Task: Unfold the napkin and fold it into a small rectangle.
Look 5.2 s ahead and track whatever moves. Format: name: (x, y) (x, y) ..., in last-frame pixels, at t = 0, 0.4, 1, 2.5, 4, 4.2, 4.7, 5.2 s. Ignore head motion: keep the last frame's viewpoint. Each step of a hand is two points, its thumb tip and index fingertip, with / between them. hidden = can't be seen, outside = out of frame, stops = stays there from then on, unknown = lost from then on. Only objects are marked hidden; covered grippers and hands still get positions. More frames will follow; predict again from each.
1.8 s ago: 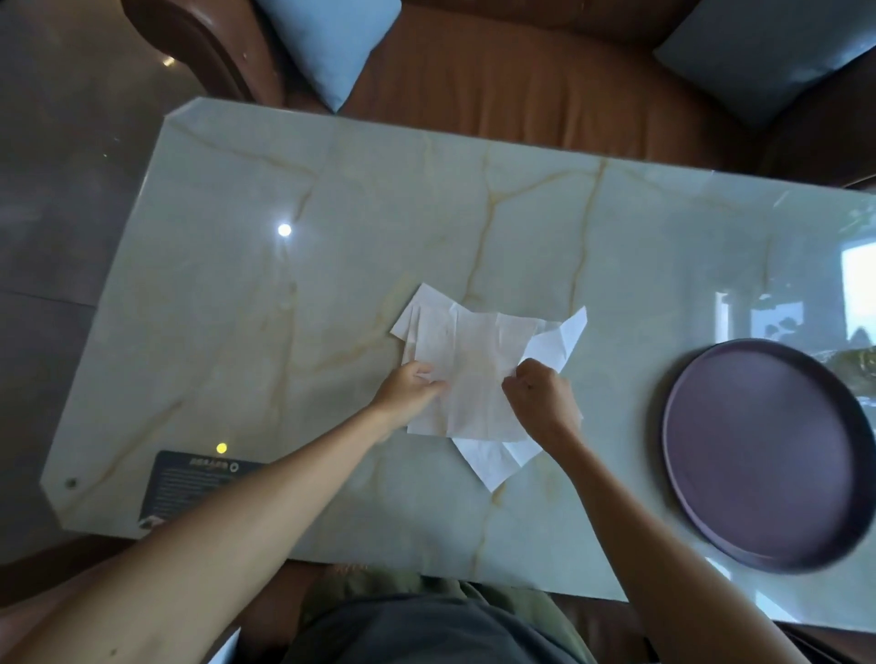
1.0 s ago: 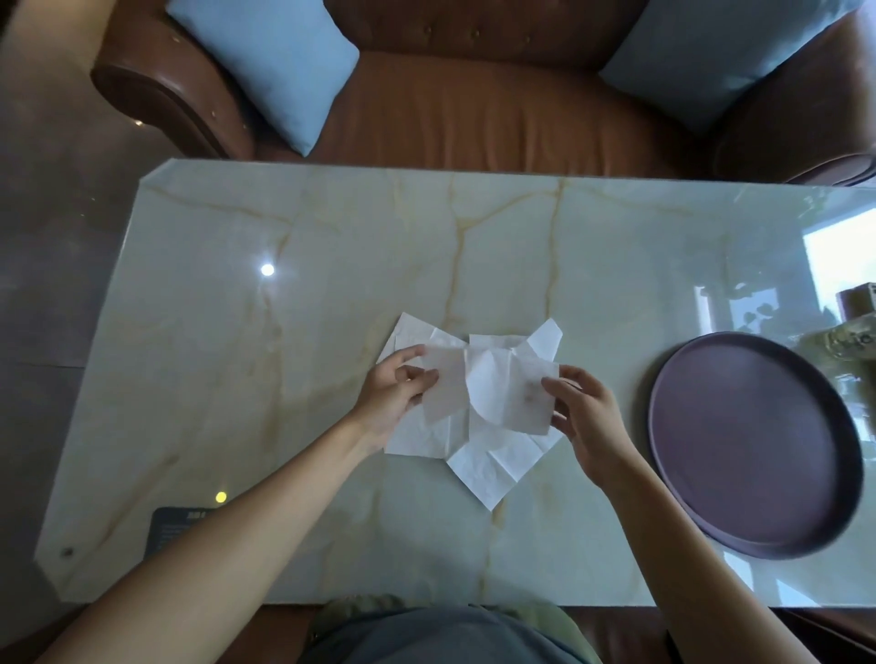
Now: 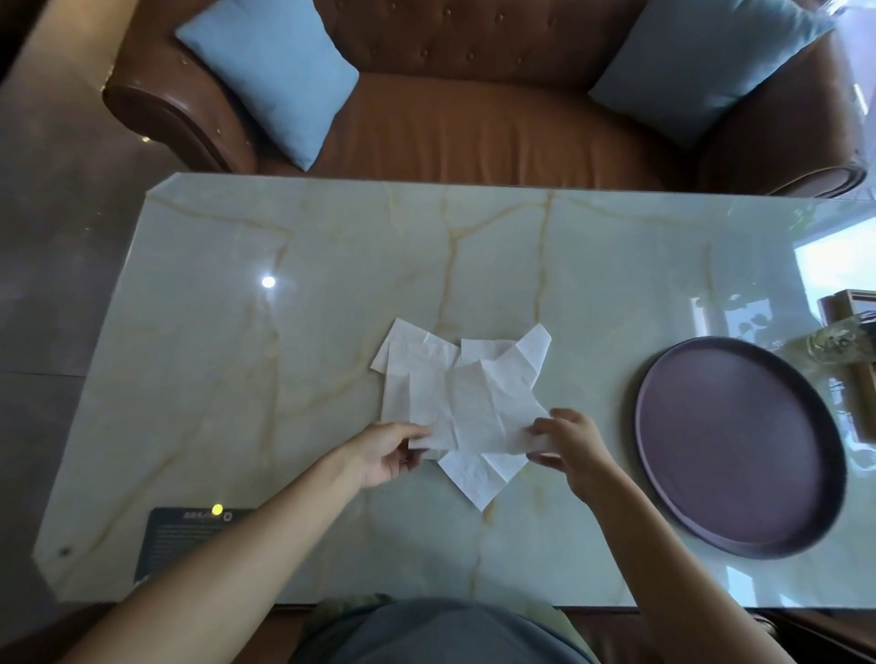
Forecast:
white paper napkin: (476, 408) (460, 449) (463, 442) (481, 396) (479, 402) (470, 402) (469, 384) (475, 388)
left hand: (431, 436)/(430, 434) (425, 461)/(426, 465) (414, 449)/(429, 443) (398, 338)/(416, 329) (474, 384)/(465, 394) (463, 386)/(456, 396) (422, 353)/(420, 362) (441, 382)/(443, 373)
right hand: (532, 430)/(536, 421) (509, 466)/(507, 465) (514, 446)/(503, 439) (560, 373)/(538, 351) (492, 389)/(485, 341) (479, 377)/(468, 364) (517, 359)/(517, 367) (525, 345)/(523, 361)

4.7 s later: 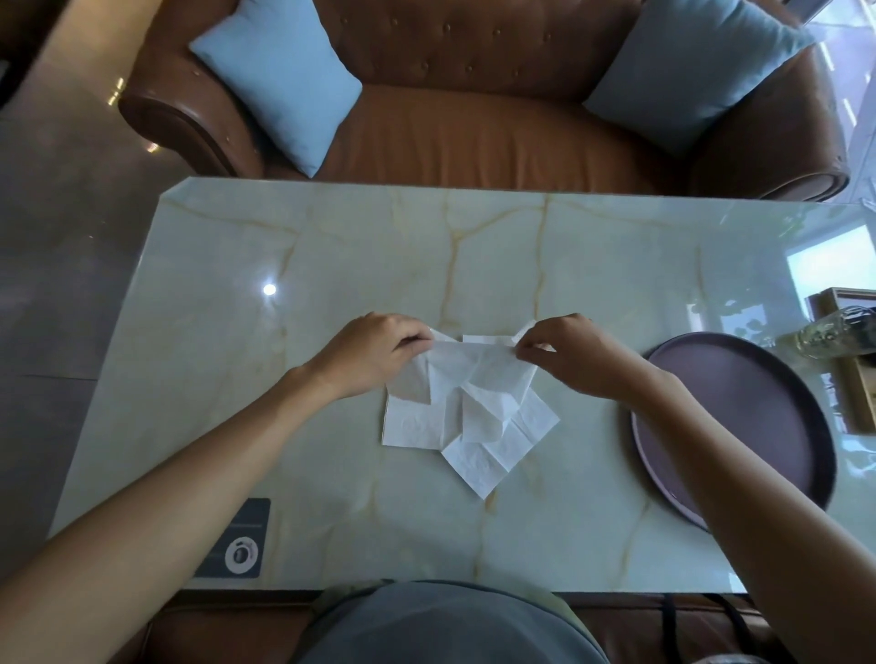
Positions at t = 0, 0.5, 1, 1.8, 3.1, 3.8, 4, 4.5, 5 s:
white paper napkin: (472, 370) (478, 372) (513, 367) (493, 364) (493, 371) (476, 390) (478, 397) (558, 398) (713, 426)
left hand: (428, 340)/(426, 349) (446, 366)/(447, 359) (500, 363)/(498, 378) (489, 326)/(457, 357) (474, 337)/(480, 332) (458, 374)/(461, 382) (473, 373)/(475, 379) (546, 366)/(548, 371) (703, 401)/(701, 391)
right hand: (518, 346)/(518, 355) (525, 330)/(523, 345) (542, 298)/(541, 343) (514, 337)/(514, 342) (525, 363)/(516, 356) (493, 384)/(490, 383) (491, 380)/(498, 399) (596, 392)/(590, 406) (737, 434)/(727, 428)

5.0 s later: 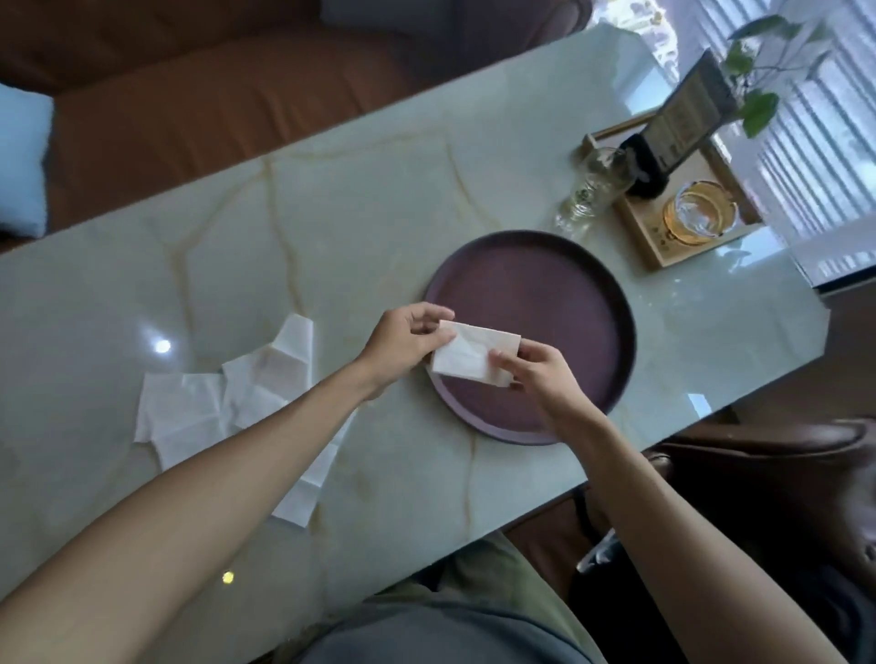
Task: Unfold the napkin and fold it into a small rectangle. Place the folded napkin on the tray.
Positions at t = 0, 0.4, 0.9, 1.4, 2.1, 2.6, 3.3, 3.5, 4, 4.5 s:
white paper napkin: (475, 353) (520, 349) (523, 357) (505, 361) stops
white paper napkin: (274, 374) (274, 374) (274, 374) (274, 374) (263, 400) (156, 400) (201, 427) (232, 420) (238, 424) (177, 405)
left hand: (450, 335)/(450, 323) (491, 339)/(489, 337) (488, 339)/(483, 337) (356, 364)/(351, 356) (247, 423)/(249, 415) (153, 411)/(142, 412) (106, 428)/(168, 427) (174, 464)/(176, 427) (177, 442)/(181, 412) (146, 441)/(142, 403)
right hand: (491, 354)/(482, 352) (536, 352)/(534, 365) (562, 377)/(574, 382) (415, 365)/(426, 364) (281, 408)/(295, 410) (275, 379)/(287, 374) (218, 369)/(213, 354) (246, 362)/(243, 355) (281, 395)/(265, 357) (210, 375)/(224, 377)

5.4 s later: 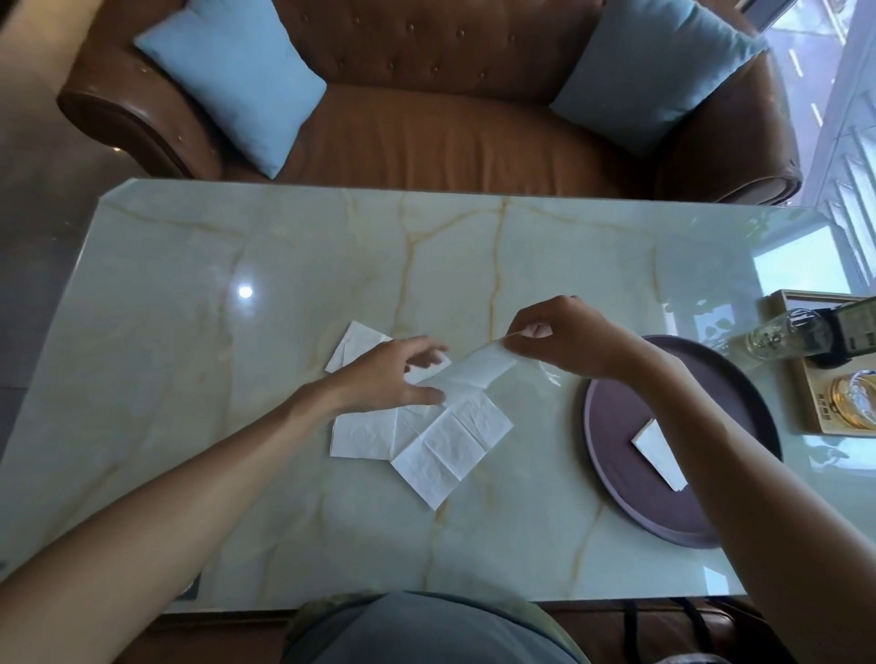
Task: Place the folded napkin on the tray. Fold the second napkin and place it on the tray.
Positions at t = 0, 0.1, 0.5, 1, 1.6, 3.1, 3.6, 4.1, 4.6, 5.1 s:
white paper napkin: (482, 367) (500, 368) (505, 361) (502, 362) (499, 350) (686, 447) (677, 451) (671, 452) stops
left hand: (446, 394)/(454, 359) (473, 383)/(479, 351) (480, 340)/(499, 342) (490, 327)/(498, 338) (475, 324)/(479, 323) (673, 424)/(672, 430) (655, 431)/(657, 421) (652, 428)/(652, 419) (626, 413)/(627, 401) (490, 401)/(484, 379)
right hand: (510, 339)/(509, 349) (503, 344)/(504, 352) (514, 331)/(516, 350) (513, 335)/(518, 350) (522, 348)/(512, 343) (731, 456)/(713, 450) (697, 470)/(685, 475) (693, 470)/(681, 488) (711, 477)/(704, 490) (550, 403)/(564, 390)

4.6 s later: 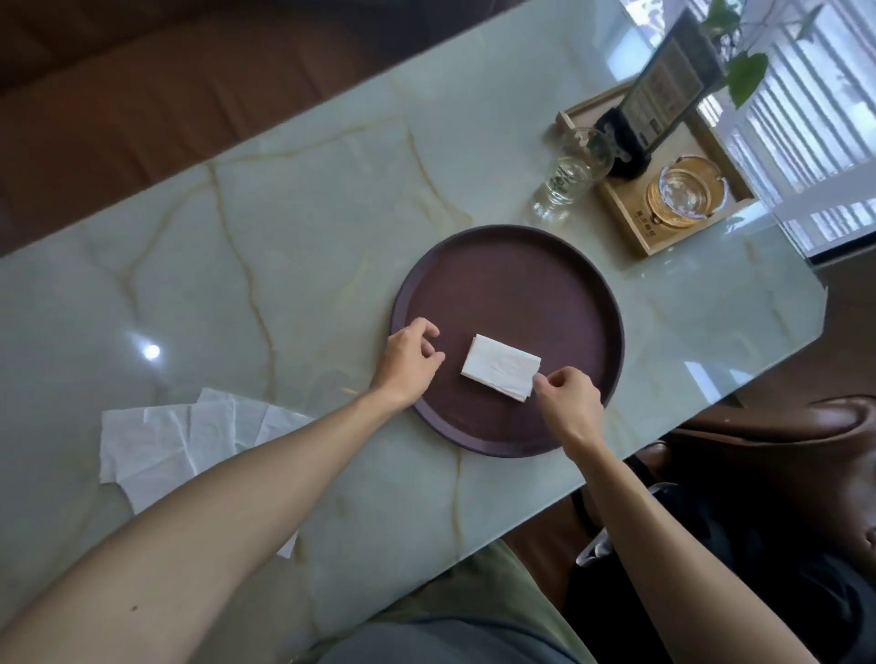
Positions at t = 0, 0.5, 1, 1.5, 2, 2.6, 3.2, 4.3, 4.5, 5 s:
white paper napkin: (281, 424) (281, 424) (281, 424) (253, 469) (235, 450) (161, 502) (161, 464) (132, 449) (160, 423) (148, 437)
left hand: (437, 353)/(434, 338) (275, 429)/(263, 405) (229, 511)/(213, 489) (232, 510)/(211, 456) (161, 473)/(160, 495) (79, 518)/(54, 547) (43, 520)/(57, 530) (57, 456)/(98, 435) (44, 459)/(80, 437) (22, 461)/(55, 449)
right hand: (542, 376)/(542, 391) (334, 399)/(353, 370) (261, 444)/(281, 400) (213, 455)/(221, 460) (195, 421)/(206, 393) (136, 494)/(107, 467) (83, 478)/(113, 475) outside/(39, 519) (46, 448)/(54, 390) (56, 443)/(89, 437)

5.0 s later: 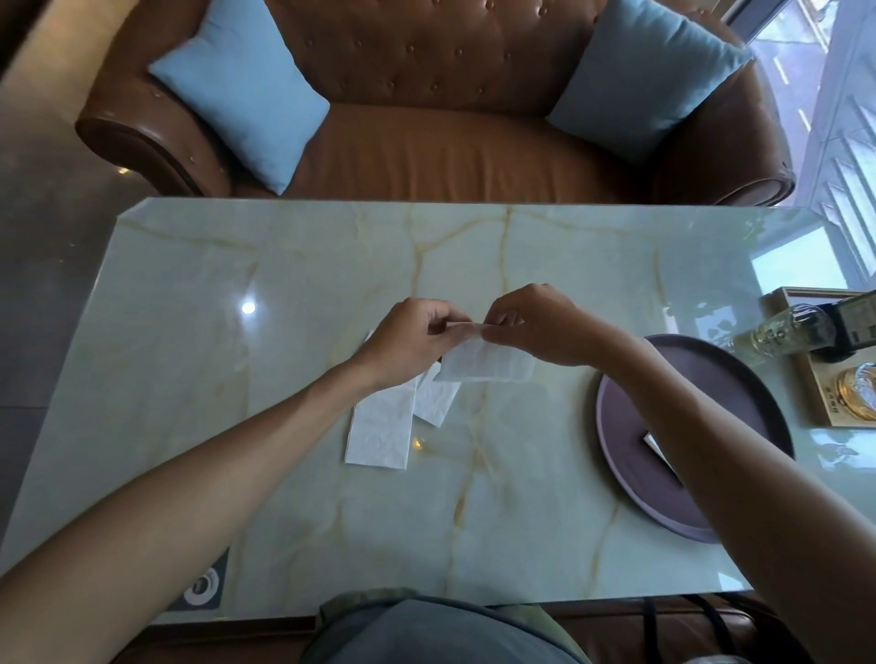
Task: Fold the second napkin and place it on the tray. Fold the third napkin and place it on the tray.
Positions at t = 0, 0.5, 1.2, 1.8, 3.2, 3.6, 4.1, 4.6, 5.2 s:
white paper napkin: (483, 356) (473, 354) (473, 361) (482, 372) (681, 452) (688, 448) (683, 450) stops
left hand: (474, 327)/(473, 331) (454, 331)/(456, 341) (443, 349)/(446, 315) (458, 368)/(462, 370) (658, 433)/(656, 427) (671, 422)/(669, 420) (670, 421)/(658, 418) (620, 413)/(622, 409) (458, 381)/(442, 369)
right hand: (484, 327)/(488, 335) (510, 342)/(506, 326) (495, 357)/(503, 325) (502, 373)/(500, 374) (697, 466)/(692, 462) (710, 461)/(703, 480) (704, 470)/(702, 491) (735, 474)/(738, 496) (511, 390)/(522, 377)

